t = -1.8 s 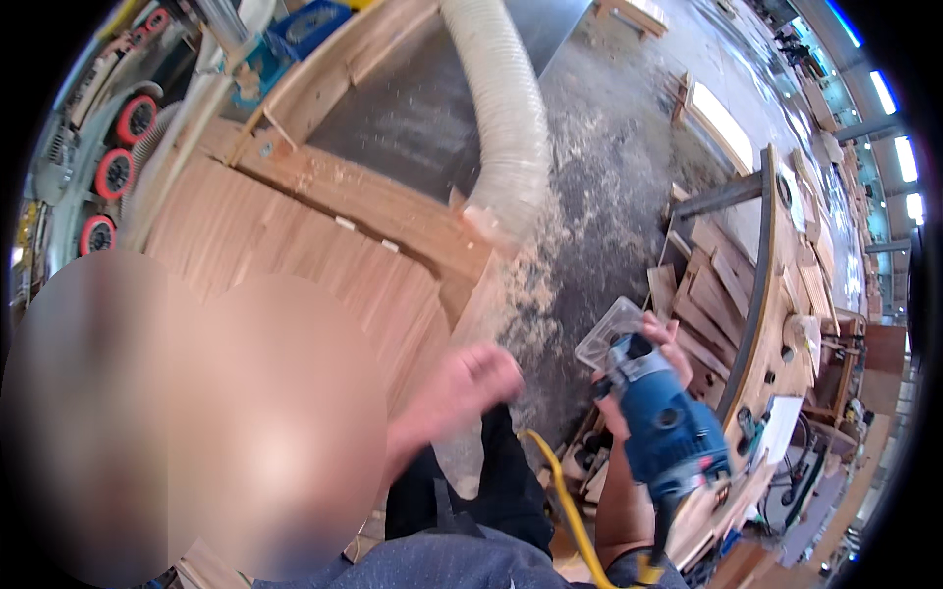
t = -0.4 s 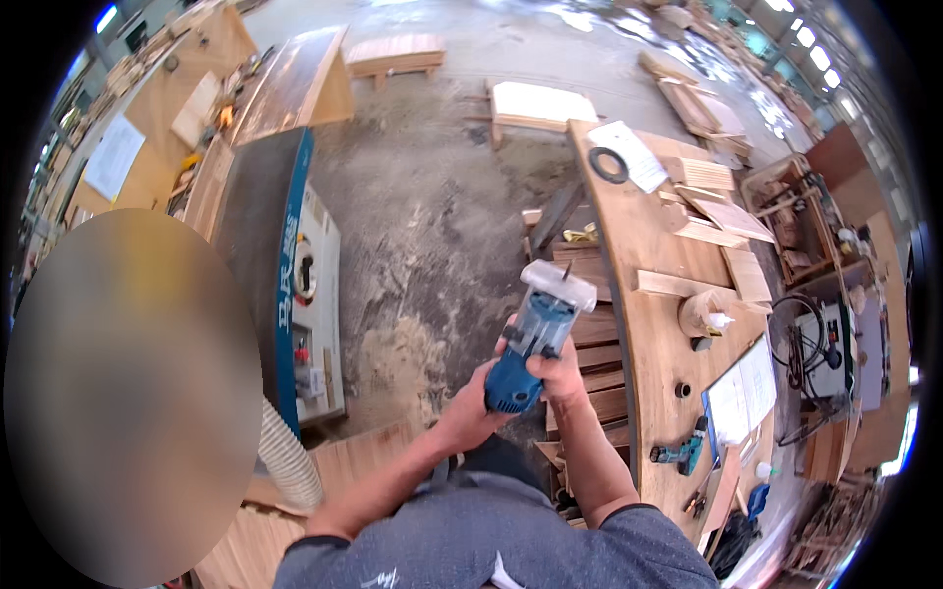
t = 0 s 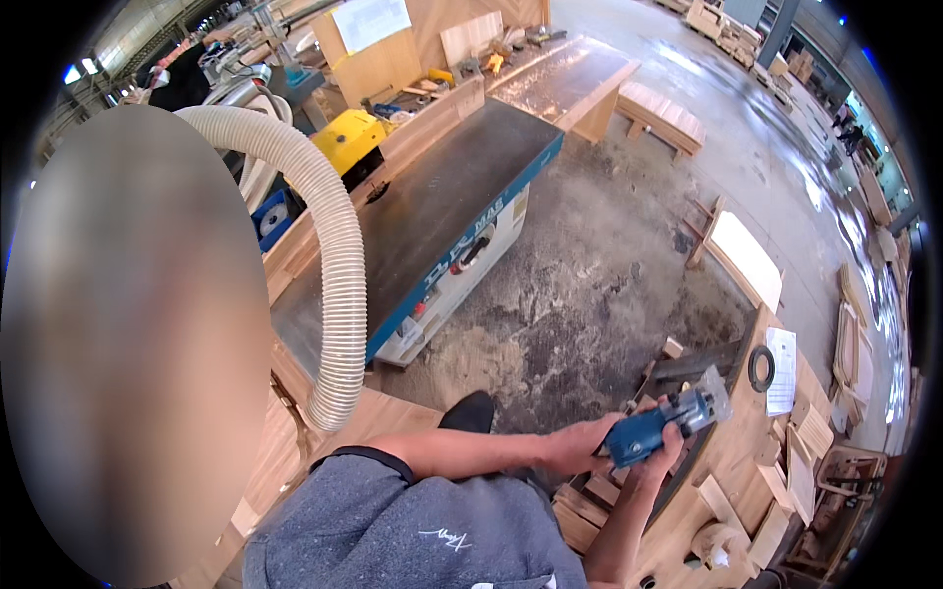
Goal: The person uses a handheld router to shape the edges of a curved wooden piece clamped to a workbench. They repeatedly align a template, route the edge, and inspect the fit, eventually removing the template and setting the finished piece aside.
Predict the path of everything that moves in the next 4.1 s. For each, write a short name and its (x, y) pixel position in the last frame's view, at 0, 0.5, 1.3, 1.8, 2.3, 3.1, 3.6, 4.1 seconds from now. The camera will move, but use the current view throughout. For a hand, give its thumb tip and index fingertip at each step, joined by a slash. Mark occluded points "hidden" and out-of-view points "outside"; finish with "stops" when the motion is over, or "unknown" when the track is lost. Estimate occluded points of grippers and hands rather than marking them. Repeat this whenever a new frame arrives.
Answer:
blue handheld router with yellow cord: (659, 427) (654, 304) (641, 241) (634, 259) (628, 268) (609, 205) (592, 212) (584, 212)
cream-colored wax cylinder: hidden hidden (389, 113) hidden hidden (504, 75) (561, 104) (571, 121)
left hand: (610, 464)/(626, 413) (608, 334)/(621, 298) (603, 267)/(619, 228) (411, 120)/(394, 116) (398, 138)/(393, 138) (491, 87)/(511, 94) (567, 115)/(576, 126) (574, 125)/(583, 142)
right hand: (671, 425)/(665, 395) (668, 290)/(655, 291) (654, 236)/(642, 241) (642, 248)/(631, 249) (634, 255)/(624, 258) (585, 204)/(620, 196) (565, 221)/(603, 201) (559, 223)/(596, 206)

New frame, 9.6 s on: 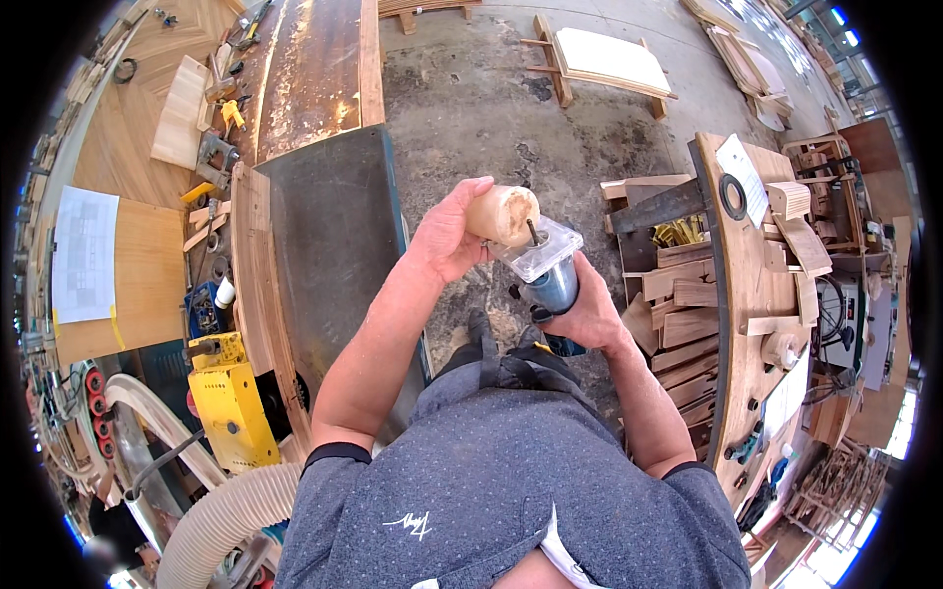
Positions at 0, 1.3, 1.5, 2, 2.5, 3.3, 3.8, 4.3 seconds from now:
blue handheld router with yellow cord: (550, 278) (551, 287) (551, 290) (552, 291) (549, 279) (555, 261) (579, 247) (574, 240)
cream-colored wax cylinder: (504, 214) (506, 218) (506, 217) (507, 216) (504, 214) (484, 210) (223, 265) (220, 296)
left hand: (485, 178)/(504, 186) (483, 177)/(507, 184) (484, 174)/(506, 182) (488, 176)/(512, 181) (482, 177)/(500, 184) (443, 192)/(472, 200) (217, 271)/(225, 250) (233, 290)/(206, 299)
right hand: (538, 318)/(551, 253) (539, 326)/(544, 257) (543, 329)/(536, 255) (545, 331)/(530, 266) (539, 317)/(544, 252) (543, 293)/(563, 238) (563, 268)/(577, 229) (558, 266)/(570, 225)

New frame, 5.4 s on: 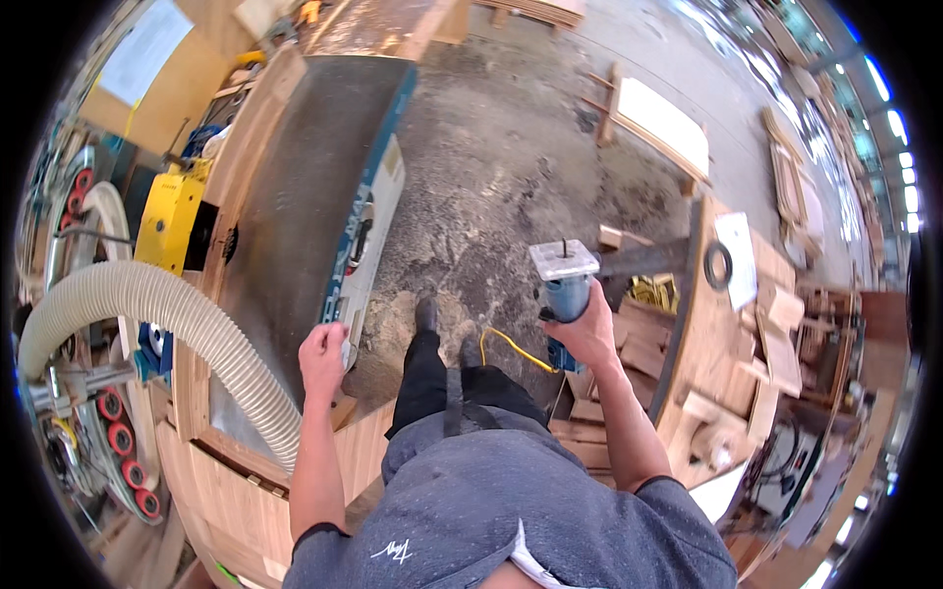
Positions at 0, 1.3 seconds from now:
blue handheld router with yellow cord: (566, 297) (577, 582)
left hand: (336, 326)/(341, 331) (403, 536)/(398, 532)
right hand: (548, 323)/(579, 280) (594, 575)/(591, 572)

